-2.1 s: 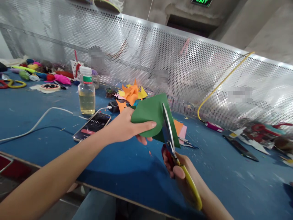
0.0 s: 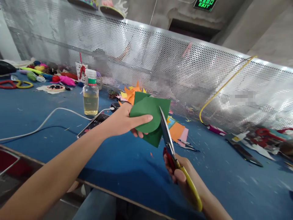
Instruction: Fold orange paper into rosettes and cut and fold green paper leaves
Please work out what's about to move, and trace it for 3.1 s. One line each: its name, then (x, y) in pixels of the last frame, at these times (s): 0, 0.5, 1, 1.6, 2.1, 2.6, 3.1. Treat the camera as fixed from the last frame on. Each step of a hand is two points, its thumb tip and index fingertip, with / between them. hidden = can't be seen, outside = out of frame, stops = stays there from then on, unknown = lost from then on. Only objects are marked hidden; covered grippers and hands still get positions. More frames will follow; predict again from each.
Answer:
green paper sheet: (155, 117) (162, 121) (160, 120) (153, 118) (146, 113) (156, 110) (155, 111)
green paper circle: (146, 116) (152, 129) (151, 129) (145, 129) (142, 128) (154, 129) (153, 131)
left hand: (154, 119)/(148, 129) (162, 133)/(155, 139) (160, 133)/(154, 139) (152, 135)/(144, 141) (147, 133)/(136, 139) (161, 130)/(152, 143) (160, 132)/(151, 144)

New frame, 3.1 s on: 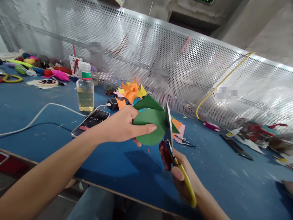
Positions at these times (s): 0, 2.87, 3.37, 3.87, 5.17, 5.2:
scissors with red and yellow handles: (173, 156) hidden hidden hidden (170, 138) (171, 138)
green paper sheet: (152, 106) (130, 144) (148, 175) (148, 175) (151, 175) (151, 175)
green paper circle: (150, 126) (144, 123) (150, 120) (134, 136) (141, 142) (141, 142)
left hand: (158, 128)/(148, 140) (148, 125)/(141, 132) (150, 121)/(143, 129) (131, 136)/(128, 132) (140, 164)/(147, 164) (142, 161)/(146, 161)

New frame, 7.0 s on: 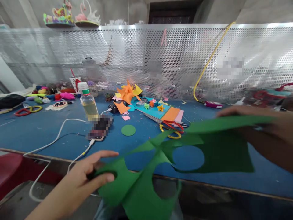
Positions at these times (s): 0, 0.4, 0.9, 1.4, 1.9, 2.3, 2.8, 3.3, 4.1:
green paper sheet: (167, 159) (150, 148) (142, 144) (140, 140) stops
blue and silver drawing compass: (184, 125) (184, 125) (184, 125) (184, 125) (184, 125) (187, 125) (190, 122) (166, 124) (140, 142)
left hand: (113, 175)/(116, 156) (133, 175)/(124, 152) (124, 165)/(126, 155) (145, 173)/(150, 162) (137, 172)/(149, 164) (138, 167)/(149, 160) (147, 174)/(150, 159) (151, 184)/(154, 169) (156, 193)/(154, 170)

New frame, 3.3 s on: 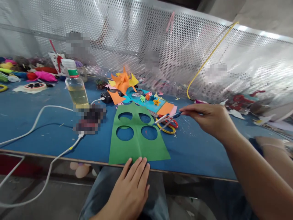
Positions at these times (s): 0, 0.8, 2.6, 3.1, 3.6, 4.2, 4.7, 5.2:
blue and silver drawing compass: (167, 119) (139, 138) (135, 136) (145, 135) (143, 148) (138, 138) (133, 143) (147, 138)
left hand: (149, 181)/(151, 165) (152, 188)/(151, 166) (157, 189)/(156, 169) stops
right hand: (185, 110)/(181, 110) (153, 125)/(147, 130) (146, 120)/(141, 127) (157, 125)/(156, 130) (146, 136)/(154, 139) (132, 125)/(144, 128) (136, 141)/(144, 142) (155, 130)/(155, 137)

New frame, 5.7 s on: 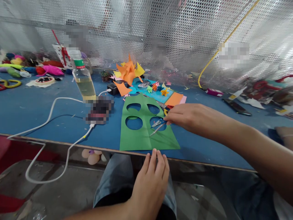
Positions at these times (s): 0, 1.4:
blue and silver drawing compass: (158, 125) (179, 116)
right hand: (171, 118)/(168, 125) (192, 102)/(196, 117)

